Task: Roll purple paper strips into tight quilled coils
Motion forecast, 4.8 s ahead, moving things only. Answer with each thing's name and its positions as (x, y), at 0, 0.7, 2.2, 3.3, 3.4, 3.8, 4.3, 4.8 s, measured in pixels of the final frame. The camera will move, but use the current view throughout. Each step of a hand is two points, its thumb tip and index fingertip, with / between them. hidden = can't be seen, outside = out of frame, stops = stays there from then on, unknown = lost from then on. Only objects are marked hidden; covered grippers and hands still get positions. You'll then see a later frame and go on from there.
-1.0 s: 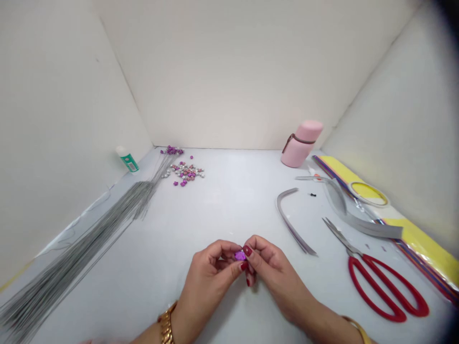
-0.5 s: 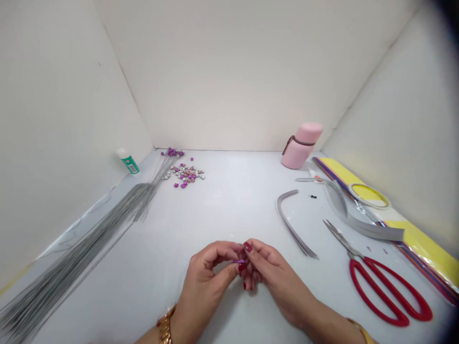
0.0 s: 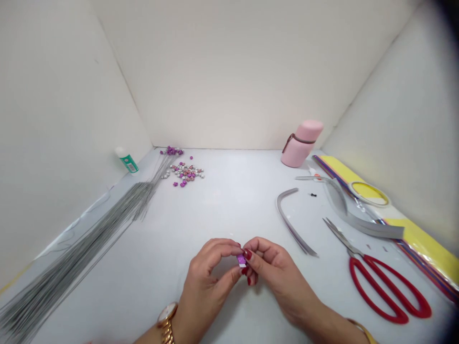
small purple folded paper star: (242, 260) (238, 256) (236, 253) (236, 250) (237, 251) (237, 250) (236, 252) (242, 261)
red-handled scissors: (366, 265) (366, 265) (346, 284) (267, 283) (267, 283) (269, 284) (321, 271) (362, 261)
left hand: (239, 266)/(244, 256) (245, 261)/(239, 251) (234, 253)/(238, 251) (236, 257)/(238, 256) (236, 256)/(238, 257) (238, 256)/(236, 261) (235, 251)/(236, 252) (241, 261)/(243, 262)
right hand: (244, 250)/(246, 261) (242, 250)/(244, 261) (328, 282)/(323, 247) (263, 287)/(253, 269) stops

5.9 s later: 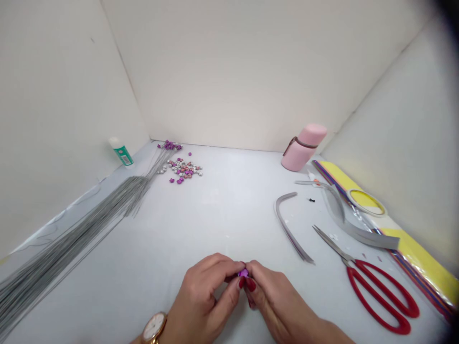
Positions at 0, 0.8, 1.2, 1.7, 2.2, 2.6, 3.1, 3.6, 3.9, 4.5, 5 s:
small purple folded paper star: (243, 273) (246, 271) (247, 272) (248, 279) (247, 284) (246, 287) (245, 278) (246, 272) (246, 272) (243, 276) (241, 272)
left hand: (237, 283)/(252, 273) (242, 279)/(251, 274) (242, 280)/(252, 277) (237, 288)/(251, 285) (238, 291)/(250, 294) (236, 291)/(247, 297) (236, 283)/(244, 289) (240, 279)/(252, 276) (236, 278)/(248, 278) (237, 280)/(245, 285) (236, 277)/(242, 284)
right hand: (247, 279)/(252, 299) (249, 276)/(253, 299) (249, 276)/(253, 299) (248, 279)/(254, 304) (260, 288)/(254, 306) (265, 287)/(261, 311) (247, 282)/(245, 300) (249, 271)/(244, 282) (250, 275)/(243, 288) (249, 281)/(242, 292) (246, 277)/(236, 280)

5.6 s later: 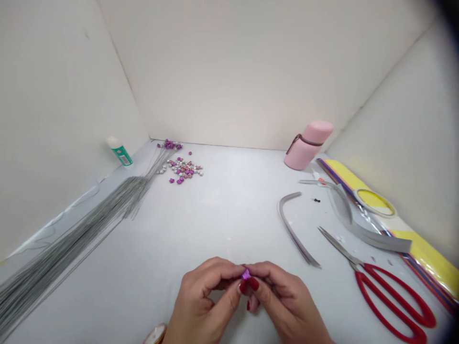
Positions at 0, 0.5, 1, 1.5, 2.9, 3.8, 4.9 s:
left hand: (239, 287)/(250, 278) (236, 286)/(247, 289) (240, 286)/(253, 281) (239, 285)/(249, 279) (239, 291)/(252, 287) (237, 283)/(247, 279) (234, 279)/(245, 283)
right hand: (251, 278)/(240, 278) (254, 293)/(240, 283) (253, 278)/(239, 270) (251, 279)/(241, 275) (252, 289)/(242, 286) (255, 282)/(240, 273) (256, 285)/(240, 275)

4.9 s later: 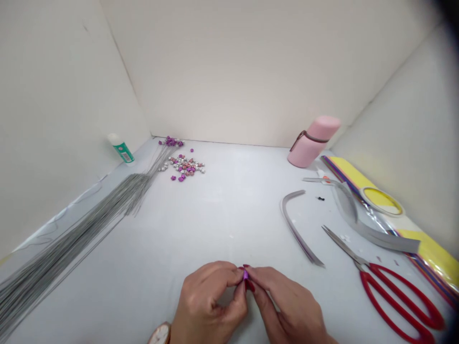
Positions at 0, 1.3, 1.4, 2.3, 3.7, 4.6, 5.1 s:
small purple folded paper star: (245, 275) (245, 272) (246, 272) (245, 268) (185, 206) hidden hidden
bundle of purple and pink paper strips: (290, 224) (290, 224) (290, 224) (290, 224) (290, 224) (281, 225) (227, 255)
left hand: (238, 278)/(249, 282) (238, 277)/(248, 286) (239, 278)/(251, 282) (238, 277)/(246, 282) (198, 228)/(193, 210) (241, 269)/(246, 267) (235, 256)/(240, 260)
right hand: (260, 284)/(244, 274) (261, 282)/(244, 272) (261, 280)/(245, 266) (257, 278)/(244, 272) (251, 267)/(242, 278) (294, 231)/(284, 231) (251, 279)/(242, 276)

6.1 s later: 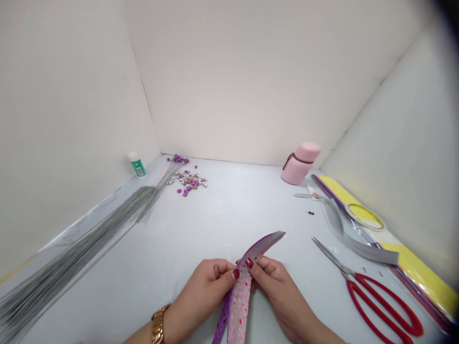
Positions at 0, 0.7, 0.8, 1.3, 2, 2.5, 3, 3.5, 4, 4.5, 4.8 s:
bundle of purple and pink paper strips: (243, 273) (243, 270) (242, 271) (241, 269) (243, 265) (244, 275) (293, 241) (296, 242) (298, 243) (295, 249) (295, 241)
single purple paper strip with white back: hidden (211, 311) (211, 310) (213, 309) (210, 291) (211, 314) (235, 233) (235, 231) (229, 222) (178, 201) (199, 216)
left hand: (244, 271)/(245, 289) (239, 265)/(242, 272) (239, 267)/(243, 268) (238, 275)/(238, 262) (233, 260)/(234, 263) (243, 277)/(239, 270) (206, 238)/(211, 242) (200, 236)/(206, 237) (193, 228)/(196, 227) (158, 212)/(157, 210) (182, 222)/(183, 221)
right hand: (249, 259)/(243, 276) (250, 256)/(248, 273) (250, 257)/(249, 275) (248, 258)/(247, 273) (257, 253)/(254, 262) (247, 268)/(245, 263) (286, 232)/(290, 226) (292, 227)/(298, 223) (293, 228)/(296, 222) (289, 243)/(289, 239) (287, 233)/(289, 235)

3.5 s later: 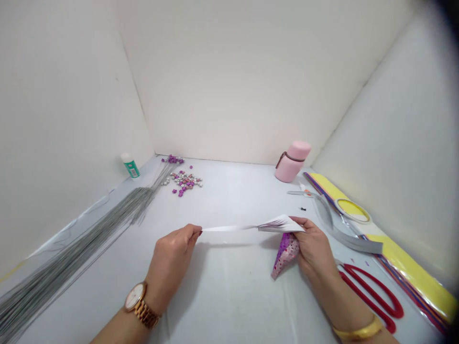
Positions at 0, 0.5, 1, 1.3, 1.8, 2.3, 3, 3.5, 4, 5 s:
bundle of purple and pink paper strips: (289, 237) (290, 237) (288, 244) (288, 236) (284, 212) stops
single purple paper strip with white back: (229, 228) (224, 220) (173, 200) (195, 215) (240, 257) (232, 253) (229, 255) (234, 250) (234, 251) (225, 245)
left hand: (196, 234)/(201, 236) (188, 227)/(191, 226) (153, 212)/(151, 210) (178, 222)/(179, 220) (217, 248)/(218, 255) (200, 242)/(206, 238) (222, 256)/(228, 247) (225, 262)/(233, 255) (225, 259)/(232, 258) (212, 249)/(218, 247)
right hand: (285, 223)/(290, 219) (286, 224)/(289, 218) (282, 238)/(282, 234) (280, 229)/(282, 231) (288, 221)/(296, 209) (246, 261)/(249, 274) (253, 260)/(240, 254) (246, 256)/(245, 262) (242, 263)/(248, 270) (249, 256)/(243, 247)

